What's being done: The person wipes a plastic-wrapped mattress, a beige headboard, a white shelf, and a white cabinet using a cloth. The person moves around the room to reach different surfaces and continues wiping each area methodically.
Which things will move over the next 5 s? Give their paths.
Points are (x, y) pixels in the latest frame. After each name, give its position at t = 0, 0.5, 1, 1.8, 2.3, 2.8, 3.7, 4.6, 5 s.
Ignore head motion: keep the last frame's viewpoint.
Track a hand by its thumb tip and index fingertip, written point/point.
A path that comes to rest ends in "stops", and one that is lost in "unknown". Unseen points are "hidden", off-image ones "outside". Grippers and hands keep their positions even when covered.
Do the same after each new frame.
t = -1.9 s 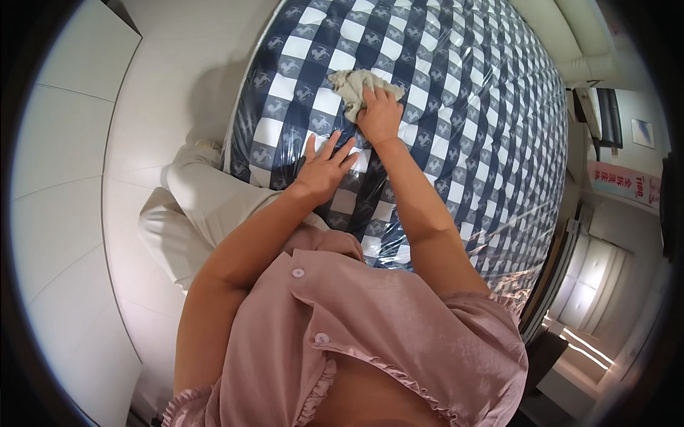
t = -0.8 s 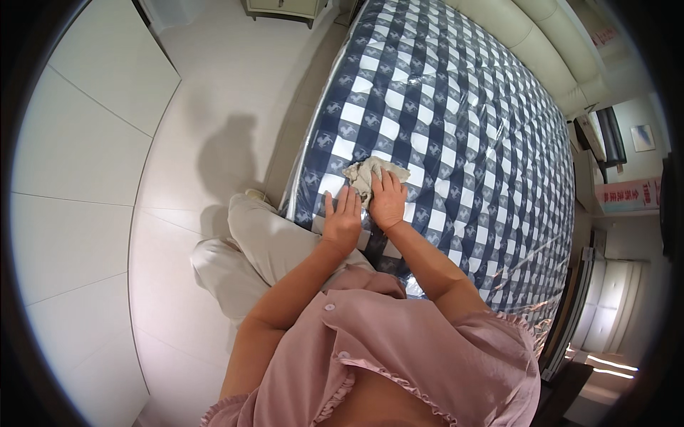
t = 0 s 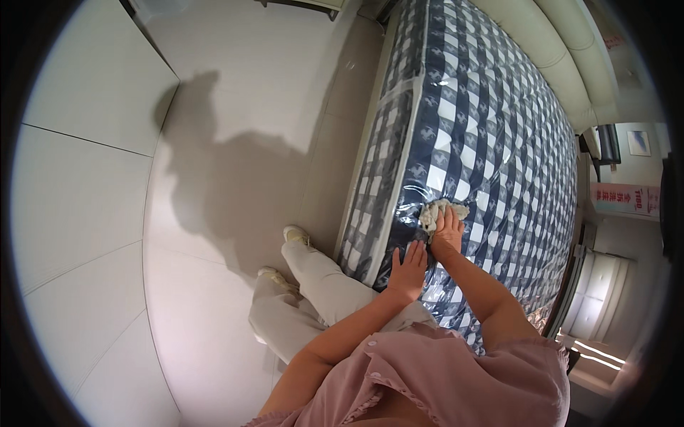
beige cleaning cloth: (440, 213) (431, 219) (414, 216) (414, 228) (396, 256) (395, 232) (443, 167) (414, 173) (464, 134)
left hand: (420, 281)/(422, 251) (383, 295)/(381, 268) (396, 260)/(403, 233) (408, 132)/(419, 113) (405, 115)/(415, 107) (412, 93)/(422, 90) (411, 88)/(441, 94) (415, 84)/(439, 85) (419, 66)/(440, 68)
right hand: (436, 232)/(439, 209) (425, 228)/(425, 218) (397, 228)/(413, 216) (410, 235)/(412, 238) (396, 256)/(400, 268) (387, 225)/(393, 245) (425, 155)/(446, 164) (396, 171)/(420, 181) (450, 129)/(467, 134)

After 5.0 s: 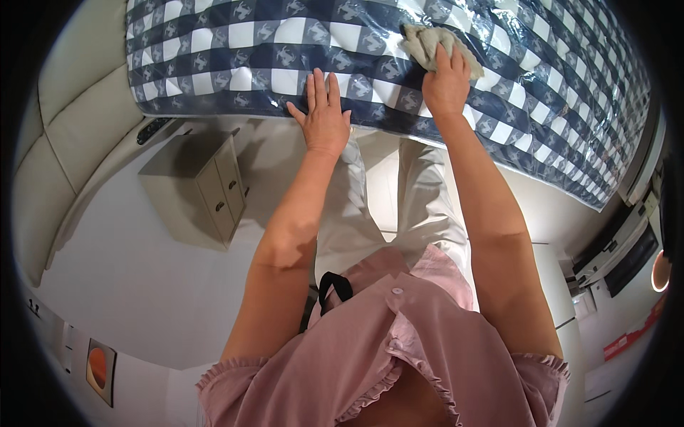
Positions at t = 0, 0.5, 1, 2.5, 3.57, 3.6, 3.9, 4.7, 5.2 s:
beige cleaning cloth: (436, 47) (361, 75) (332, 105) (363, 15) (255, 89) (259, 88) (263, 76) (275, 74) (263, 101)
left hand: (347, 112)/(332, 76) (297, 114)/(274, 86) (295, 115)/(279, 88) (299, 124)/(283, 90) (224, 103)/(208, 79) (225, 103)/(208, 79) (230, 104)/(212, 77) (232, 99)/(221, 81) (279, 112)/(278, 98)
right hand: (434, 72)/(438, 44) (364, 102)/(354, 77) (332, 130)/(318, 114) (380, 36)/(379, 11) (262, 113)/(249, 101) (267, 115)/(253, 103) (276, 93)/(257, 80) (284, 92)/(273, 79) (283, 133)/(252, 85)

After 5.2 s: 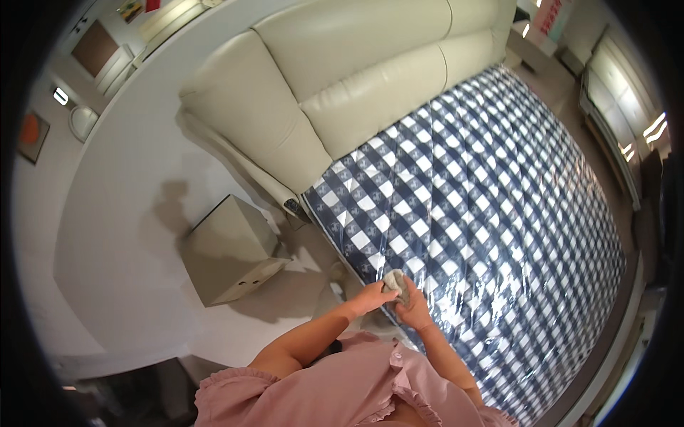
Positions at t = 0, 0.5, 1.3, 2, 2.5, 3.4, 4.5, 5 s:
beige cleaning cloth: (395, 284) (391, 284) (266, 241) (249, 181) (230, 162) (162, 66) (209, 46) (213, 58)
left hand: (396, 294)/(391, 286) (385, 281)/(386, 265) (240, 240)/(239, 230) (231, 214)/(231, 206) (200, 175)/(199, 175) (114, 59)/(113, 55) (175, 47)/(179, 41) (201, 93)/(199, 77)
right hand: (398, 303)/(405, 276) (412, 297)/(426, 270) (301, 225)/(300, 220) (273, 150)/(269, 143) (266, 130)/(264, 117) outside (266, 4)/outside (226, 52)/(231, 37)

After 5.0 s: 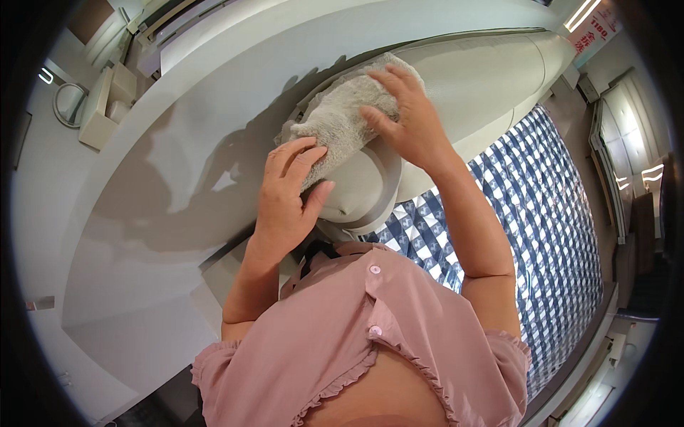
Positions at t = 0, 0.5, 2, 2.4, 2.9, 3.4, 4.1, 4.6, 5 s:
beige cleaning cloth: (344, 115) (349, 127) (320, 98) (289, 137) (300, 150) (371, 89) (386, 139) (392, 157) (383, 109)
left hand: (327, 182)/(323, 151) (341, 199)/(348, 186) (275, 171)/(276, 153) (266, 180)/(269, 167) (265, 190)/(261, 173) (336, 183)/(332, 157) (345, 177)/(344, 157) (351, 182)/(347, 151) (363, 183)/(362, 129)
right hand: (366, 109)/(370, 77) (364, 147)/(355, 137) (333, 91)/(327, 85) (291, 149)/(300, 147) (324, 167)/(306, 153) (394, 106)/(385, 85) (386, 160)/(393, 145) (391, 179)/(393, 165) (409, 127)/(407, 103)

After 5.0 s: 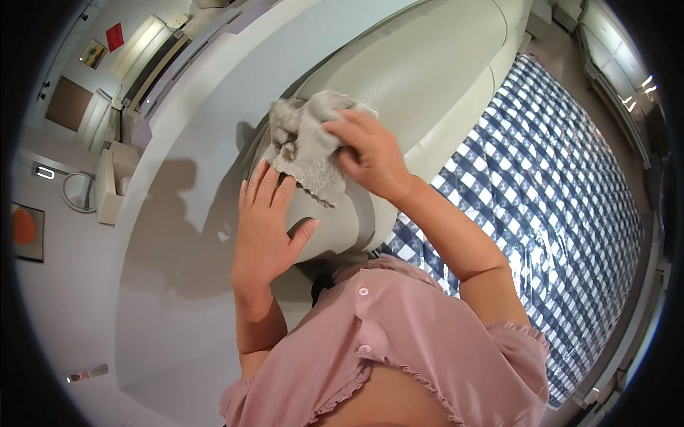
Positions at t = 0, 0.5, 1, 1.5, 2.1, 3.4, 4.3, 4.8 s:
beige cleaning cloth: (312, 141) (315, 99) (377, 41) (375, 46) (365, 78) (418, 97) (435, 129) (395, 164)
left hand: (313, 222)/(293, 172) (318, 177)/(312, 128) (336, 146)/(324, 103) (330, 130)/(328, 92) (325, 124)/(321, 83) (361, 109)/(349, 62) (371, 113)/(367, 64) (360, 123)/(360, 76)
right hand: (348, 147)/(333, 126) (337, 85)/(322, 80) (392, 31)/(384, 28) (391, 42)/(380, 36) (391, 89)/(389, 72) (419, 113)/(436, 99) (418, 139)/(427, 129) (379, 183)/(382, 167)

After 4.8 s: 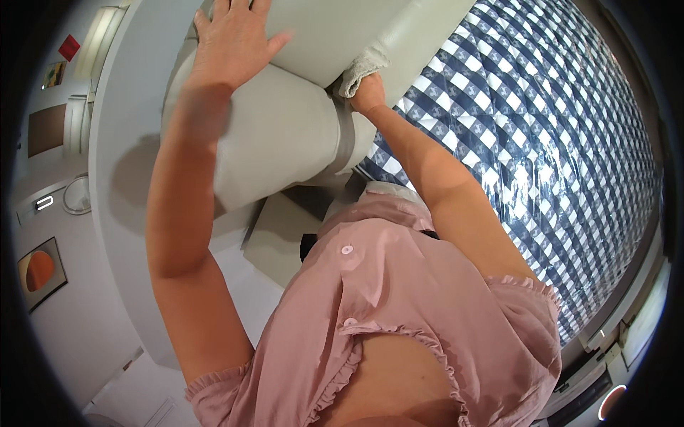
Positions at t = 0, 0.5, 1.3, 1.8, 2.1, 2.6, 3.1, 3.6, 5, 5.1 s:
beige cleaning cloth: (362, 69) (355, 92) (361, 152) (323, 176) (319, 174) (280, 186) (254, 205) (274, 207) (197, 195) (199, 199)
left hand: (278, 34)/outside (249, 138)/(224, 95) (250, 207)/(228, 198) (286, 218)/(276, 210) (289, 235)/(280, 228) (294, 218)/(285, 210) (273, 220)/(259, 209) (260, 221)/(270, 204) (195, 200)/(180, 193) (198, 206)/(181, 199)
right hand: (347, 94)/(348, 75) (347, 121)/(342, 95) (343, 162)/(345, 154) (312, 182)/(316, 168) (311, 173)/(317, 166) (270, 198)/(272, 181) (243, 245)/(229, 228) (292, 216)/(282, 203) (220, 170)/(197, 166) (221, 170)/(198, 166)

